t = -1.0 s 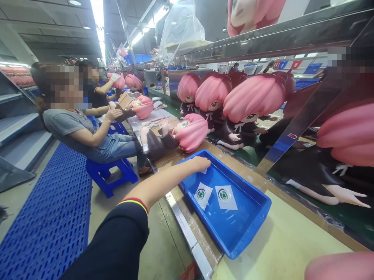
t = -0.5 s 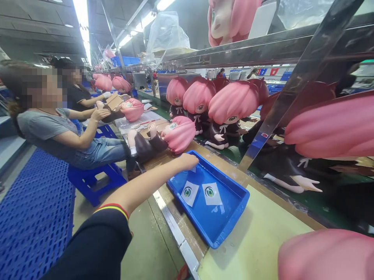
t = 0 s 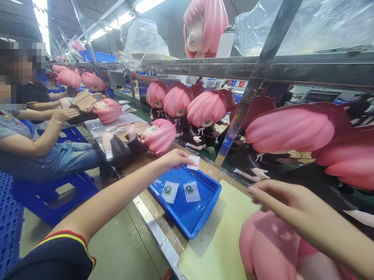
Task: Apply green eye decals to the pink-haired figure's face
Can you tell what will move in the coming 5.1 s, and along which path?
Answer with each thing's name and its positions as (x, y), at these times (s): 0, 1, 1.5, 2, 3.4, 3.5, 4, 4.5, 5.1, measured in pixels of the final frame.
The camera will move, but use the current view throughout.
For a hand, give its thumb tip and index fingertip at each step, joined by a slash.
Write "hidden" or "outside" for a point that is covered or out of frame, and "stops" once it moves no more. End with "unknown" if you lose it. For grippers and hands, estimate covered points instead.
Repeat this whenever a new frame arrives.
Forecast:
white mouth decal paper: (193, 162) (366, 216) outside hidden hidden outside outside outside hidden
left hand: (194, 161)/(191, 163) (184, 176)/(184, 171) outside (299, 268)/outside outside outside outside outside outside
right hand: (248, 192)/(250, 198) (361, 225)/(365, 244) outside unknown

